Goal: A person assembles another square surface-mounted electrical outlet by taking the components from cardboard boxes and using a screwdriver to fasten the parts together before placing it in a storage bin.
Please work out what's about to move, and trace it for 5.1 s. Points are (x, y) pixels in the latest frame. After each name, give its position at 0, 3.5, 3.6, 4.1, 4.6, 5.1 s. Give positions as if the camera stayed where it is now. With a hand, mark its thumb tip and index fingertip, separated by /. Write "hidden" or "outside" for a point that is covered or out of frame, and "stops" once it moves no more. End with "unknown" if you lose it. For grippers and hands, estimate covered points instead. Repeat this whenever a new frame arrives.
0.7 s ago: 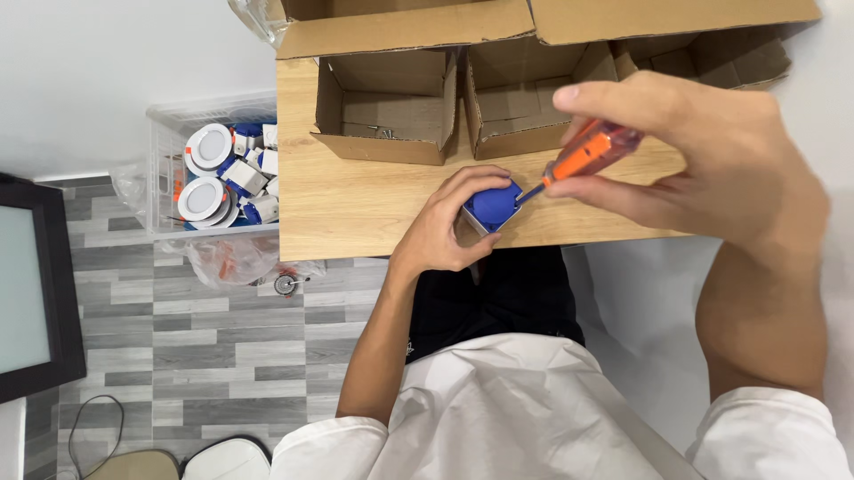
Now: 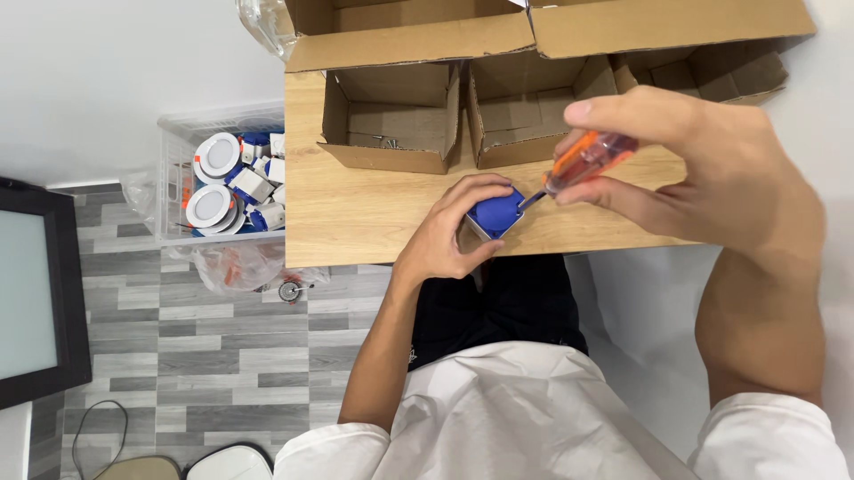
orange-handled screwdriver: (571, 171) (692, 224) (695, 242) (648, 272) stops
small silver screw: hidden (482, 194) (488, 210) (469, 262) (468, 262) (477, 269)
left hand: (504, 249)/(513, 199) (443, 389)/(436, 385) (432, 326)/(434, 336) (471, 275)/(463, 266) (471, 272)/(464, 270) (476, 275)/(475, 280)
right hand: (574, 191)/(578, 123) (786, 259)/(840, 222) (787, 274)/(845, 240) (729, 292)/(786, 276) (732, 298)/(791, 280) (724, 303)/(768, 283)

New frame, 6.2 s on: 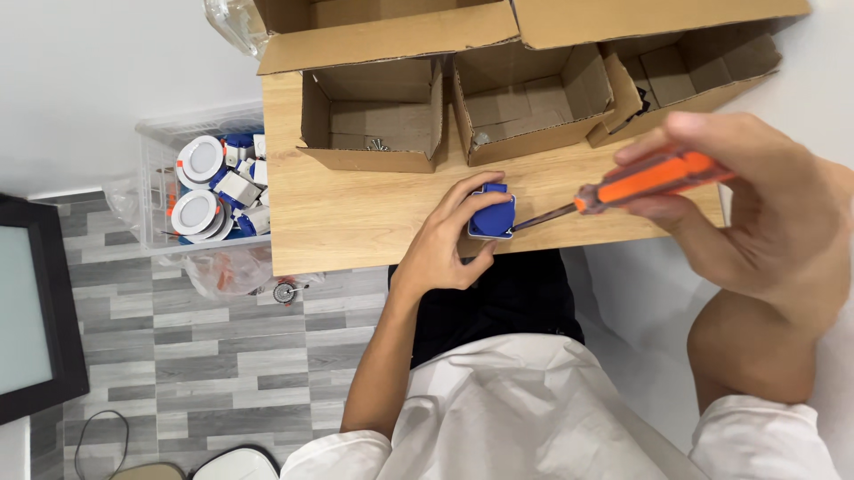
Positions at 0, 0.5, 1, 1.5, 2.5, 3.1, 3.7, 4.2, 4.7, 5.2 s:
orange-handled screwdriver: (607, 195) (587, 204) (595, 209) (596, 214) (572, 211) (575, 208) (583, 214) (580, 203) (579, 202) (579, 209)
right hand: (639, 198)/(681, 129) (574, 233)/(611, 143) (596, 226)/(625, 165) (647, 230)/(634, 156) (566, 244)/(590, 177) (580, 241)/(599, 167) (624, 225)/(591, 174) (550, 240)/(603, 150) (583, 236)/(588, 171) (546, 253)/(597, 168)

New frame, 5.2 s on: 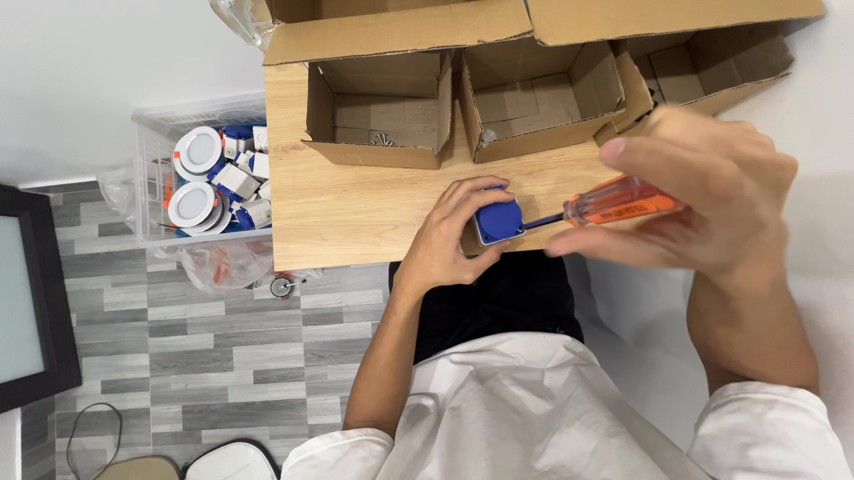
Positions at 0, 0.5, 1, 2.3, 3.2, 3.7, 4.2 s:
orange-handled screwdriver: (592, 208) (594, 198) (595, 216) (587, 174) (596, 162) (647, 214) (599, 204)
small silver screw: (520, 229) (521, 228) (521, 229) (526, 215) (520, 201) hidden hidden
right hand: (558, 251)/(613, 167) (586, 229)/(617, 149) (637, 227)/(607, 174) (577, 201)/(617, 115) (603, 182)/(648, 94) (670, 225)/(646, 207) (656, 242)/(625, 204)

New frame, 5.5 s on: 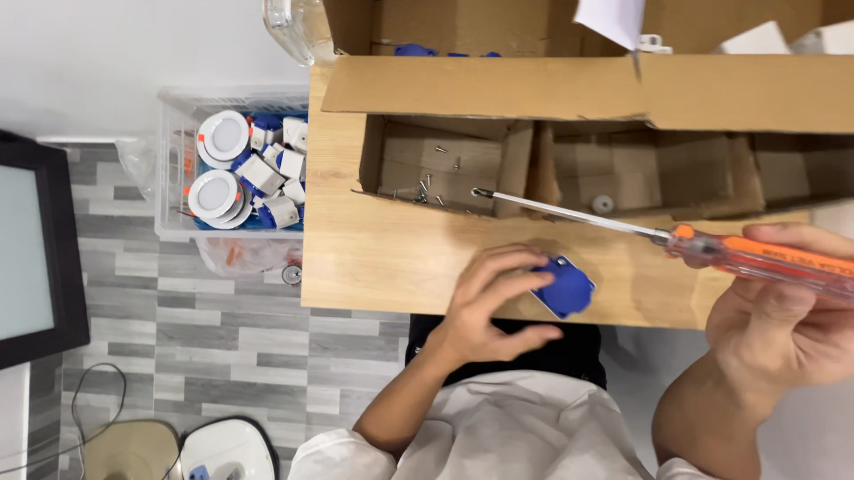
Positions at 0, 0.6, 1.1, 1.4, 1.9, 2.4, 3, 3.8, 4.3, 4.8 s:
blue and white square outlet: (562, 287) (562, 287) (562, 287) (562, 287) (562, 287) (562, 291) (553, 301) stops
orange-handled screwdriver: (691, 245) (727, 384) (728, 404) (729, 402) (753, 422) (820, 395) (809, 398) (751, 397) (734, 358) (728, 374)
small silver screw: (478, 193) (515, 348) (517, 362) (520, 360) (540, 374) (602, 360) (627, 389) (627, 401) (615, 369) (619, 372)
left hand: (564, 340)/(553, 283) (509, 351)/(501, 329) (515, 359)/(514, 354) (517, 359)/(514, 355) (540, 372)/(539, 367) (551, 329)/(589, 301) (537, 340)/(588, 291) (551, 344)/(583, 297) stops
right hand: (802, 292)/(777, 250) (836, 434)/outside (838, 454)/outside (840, 458)/outside (843, 477)/outside outside outside (768, 393)/outside (669, 354)/(803, 317) (712, 388)/(791, 347)

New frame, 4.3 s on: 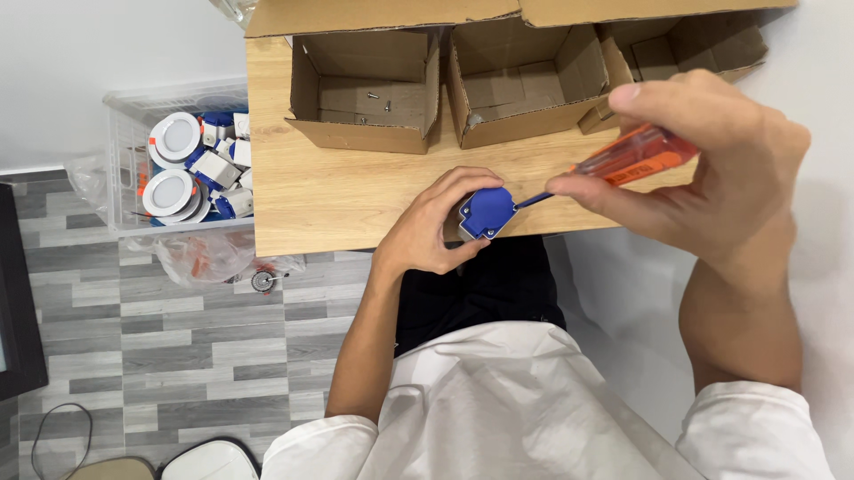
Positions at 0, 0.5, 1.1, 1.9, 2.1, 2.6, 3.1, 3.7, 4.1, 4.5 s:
orange-handled screwdriver: (596, 169) (592, 180) (596, 182) (593, 166) (586, 158) (584, 164) (587, 180) (587, 164) (582, 170) (571, 153)
right hand: (556, 189)/(628, 110) (591, 207)/(617, 128) (632, 202)/(626, 126) (529, 189)/(620, 105) (572, 178)/(598, 95) (551, 191)/(597, 109) (624, 184)/(603, 132) (522, 202)/(613, 100) (593, 189)/(585, 122) (542, 179)/(585, 88)

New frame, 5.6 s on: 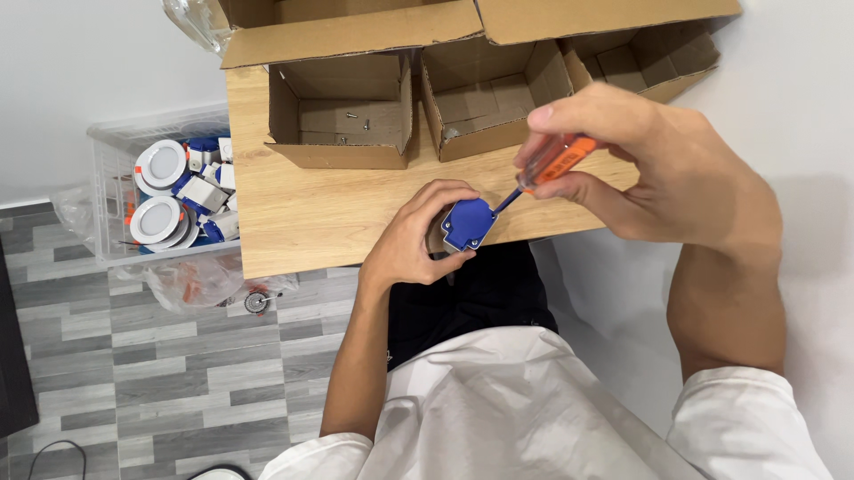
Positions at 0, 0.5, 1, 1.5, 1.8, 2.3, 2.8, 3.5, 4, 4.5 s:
right hand: (547, 183)/(539, 127) (534, 192)/(533, 118) (535, 196)/(544, 125) (544, 193)/(556, 129) (517, 213)/(553, 126) (547, 194)/(558, 121) (523, 226)/(554, 124) (521, 188)/(550, 125) (552, 179)/(555, 96) (545, 194)/(576, 110)

